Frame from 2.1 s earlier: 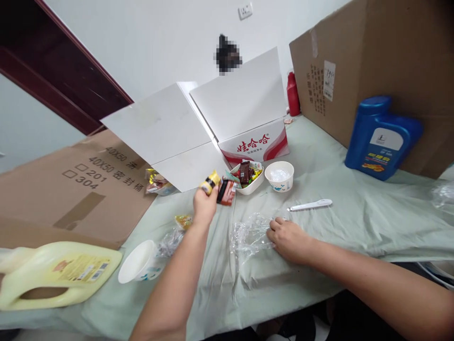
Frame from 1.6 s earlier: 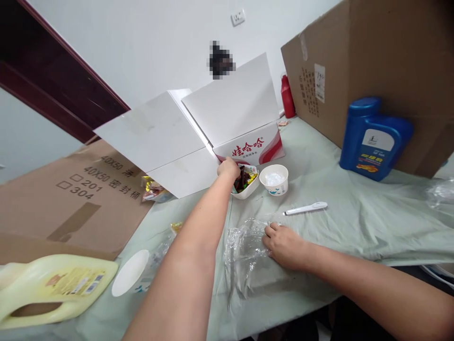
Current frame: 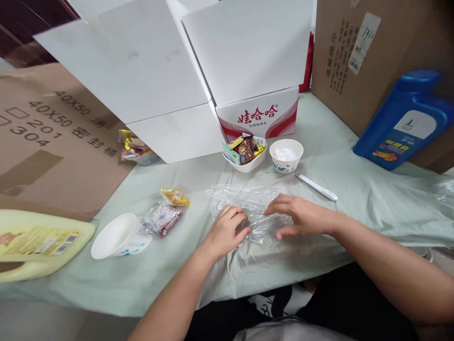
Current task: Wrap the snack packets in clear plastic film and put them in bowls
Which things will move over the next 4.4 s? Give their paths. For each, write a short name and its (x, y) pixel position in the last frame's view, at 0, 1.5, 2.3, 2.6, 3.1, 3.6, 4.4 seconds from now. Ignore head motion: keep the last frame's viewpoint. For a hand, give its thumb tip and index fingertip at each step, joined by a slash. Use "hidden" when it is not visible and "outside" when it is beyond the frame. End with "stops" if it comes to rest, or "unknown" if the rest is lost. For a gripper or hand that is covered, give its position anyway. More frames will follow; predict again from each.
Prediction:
clear plastic film: (252, 216) (250, 220) (256, 211) (256, 209) (256, 210) (260, 209) (259, 214)
left hand: (247, 225)/(248, 218) (224, 218)/(220, 220) (219, 196)/(218, 199) (233, 214)/(222, 199) (227, 208)/(218, 199) (229, 208)/(223, 200) (227, 212)/(224, 200)
right hand: (276, 230)/(264, 215) (282, 212)/(280, 216) (292, 200)/(290, 200) (288, 191)/(288, 196) (287, 189)/(287, 188) (285, 188)/(287, 180) (289, 190)/(289, 188)

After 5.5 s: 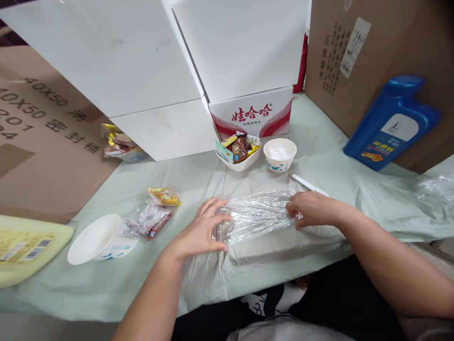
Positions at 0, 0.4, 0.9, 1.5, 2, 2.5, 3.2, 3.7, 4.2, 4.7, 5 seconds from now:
clear plastic film: (257, 215) (252, 210) (253, 210) (270, 226) (257, 213) (256, 218) (257, 227) (262, 221) (263, 217) (272, 157) (277, 155)
left hand: (228, 249)/(232, 225) (217, 219)/(216, 221) (210, 206)/(210, 200) (269, 273)/(283, 253) (263, 254)/(269, 234) (245, 220)/(250, 212) (252, 231)/(260, 219) (246, 232)/(264, 229) (255, 234)/(263, 229) (248, 224)/(252, 220) (249, 224)/(252, 220)
right hand: (300, 222)/(295, 218) (293, 206)/(293, 209) (290, 203)/(292, 198) (280, 226)/(275, 230) (262, 189)/(256, 197) (266, 200)/(258, 192) (267, 241)/(266, 245) (266, 208)/(265, 212) (269, 208)/(264, 207) (275, 164)/(267, 163) (271, 156)/(274, 156)

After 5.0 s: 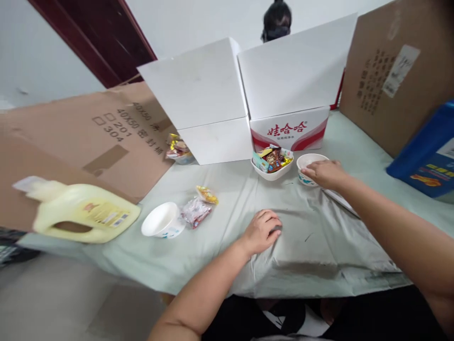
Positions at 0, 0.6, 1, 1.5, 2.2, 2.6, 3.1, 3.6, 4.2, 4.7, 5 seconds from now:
white utility knife: (336, 199) (331, 197) (306, 195) (320, 206) (341, 207) stops
yellow snack packet: (206, 195) (210, 196) (274, 215) (279, 219) (281, 216) (282, 217) (286, 229) (287, 229) (278, 228) (266, 208) (266, 144)
clear plastic film: (206, 194) (210, 195) (277, 216) (279, 218) (264, 217) (277, 216) (290, 252) (294, 248) (273, 246) (276, 242) (277, 239)
left hand: (278, 230)/(282, 227) (209, 201)/(213, 194) (263, 212)/(261, 205) (268, 216)/(266, 213) (243, 205)/(245, 196) (257, 213)/(262, 212) (270, 248)/(273, 246) (259, 249)/(261, 209) (231, 200)/(229, 197) (265, 210)/(267, 199) (262, 152)/(266, 139)
right hand: (303, 169)/(306, 169) (341, 202)/(338, 202) (314, 204)/(306, 199) (324, 205)/(317, 204) (299, 210)/(293, 198) (309, 214)/(303, 214) (317, 232)/(316, 229) (316, 202)/(315, 204) (293, 243)/(282, 213) (292, 248)/(289, 209) (292, 248)/(288, 209)

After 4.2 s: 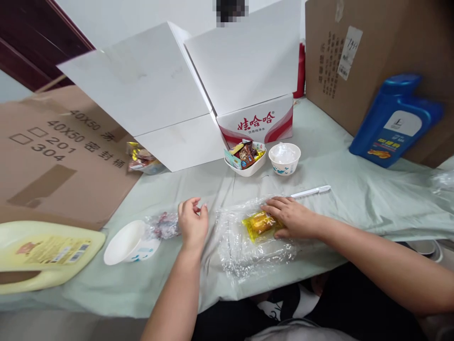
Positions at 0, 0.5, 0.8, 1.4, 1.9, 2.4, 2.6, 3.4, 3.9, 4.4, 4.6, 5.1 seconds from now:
yellow snack packet: (259, 224) (242, 206) (233, 140) (241, 151) stops
clear plastic film: (255, 243) (259, 238) (259, 235) (259, 235) (264, 226) (251, 220) (245, 240) (258, 223) (260, 222) (249, 227) (257, 232) (263, 231)
left hand: (206, 205)/(204, 202) (242, 209)/(244, 197) (231, 149)/(233, 135) (238, 159)/(247, 156) (257, 224)/(252, 203) (260, 222)/(257, 202) (264, 229)/(275, 209) (264, 250)/(267, 228) (237, 239)/(239, 236) (220, 218)/(219, 219) (227, 221)/(227, 218) (232, 225)/(229, 212)
right hand: (275, 236)/(262, 207) (275, 240)/(269, 202) (274, 240)/(268, 202) (274, 239)/(268, 202) (291, 212)/(287, 191) (291, 197)/(285, 172) (278, 235)/(261, 193) (302, 237)/(299, 242) (300, 246)/(298, 241) (280, 216)/(273, 208) (292, 216)/(284, 213) (294, 205)/(288, 203)

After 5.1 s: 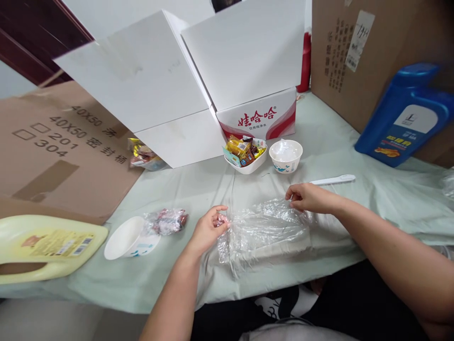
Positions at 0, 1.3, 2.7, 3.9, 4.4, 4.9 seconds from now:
clear plastic film: (261, 230) (268, 224) (255, 202) (265, 212) (269, 211) (274, 220)
left hand: (230, 223)/(227, 210) (260, 239)/(263, 216) (216, 218)/(210, 219) (226, 215)/(227, 213) (236, 217)/(238, 213) (269, 240)/(269, 217)
right hand: (294, 205)/(288, 202) (304, 233)/(300, 230) (298, 217)/(297, 222) (298, 198)/(298, 203) (300, 200)/(301, 201) (305, 217)/(291, 210)

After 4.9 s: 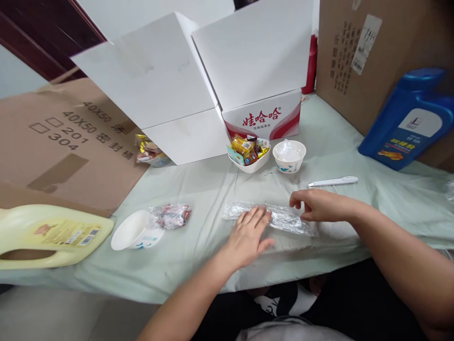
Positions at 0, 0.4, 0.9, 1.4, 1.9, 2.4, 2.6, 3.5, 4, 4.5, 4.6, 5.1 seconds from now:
clear plastic film: (275, 218) (276, 227) (272, 224) (262, 219) (260, 215) (262, 214) (265, 216) (271, 219) (263, 220) (269, 213) (265, 179) (290, 154)
left hand: (270, 238)/(271, 215) (283, 275)/(295, 250) (281, 266)/(287, 243) (268, 247)/(272, 238) (254, 222)/(259, 220) (251, 220)/(254, 220) (249, 218)/(253, 216) (261, 231)/(267, 215) (260, 228)/(265, 224) (259, 215)/(268, 217) (257, 185)/(264, 185) (297, 160)/(293, 156)
right hand: (306, 216)/(293, 209) (290, 223)/(285, 225) (266, 206)/(261, 205) (268, 220)/(257, 212) (275, 236)/(267, 226) (280, 226)/(280, 231) (281, 232)/(284, 237) (275, 211)/(275, 209) (270, 223)/(263, 220) (288, 206)/(287, 199) stops

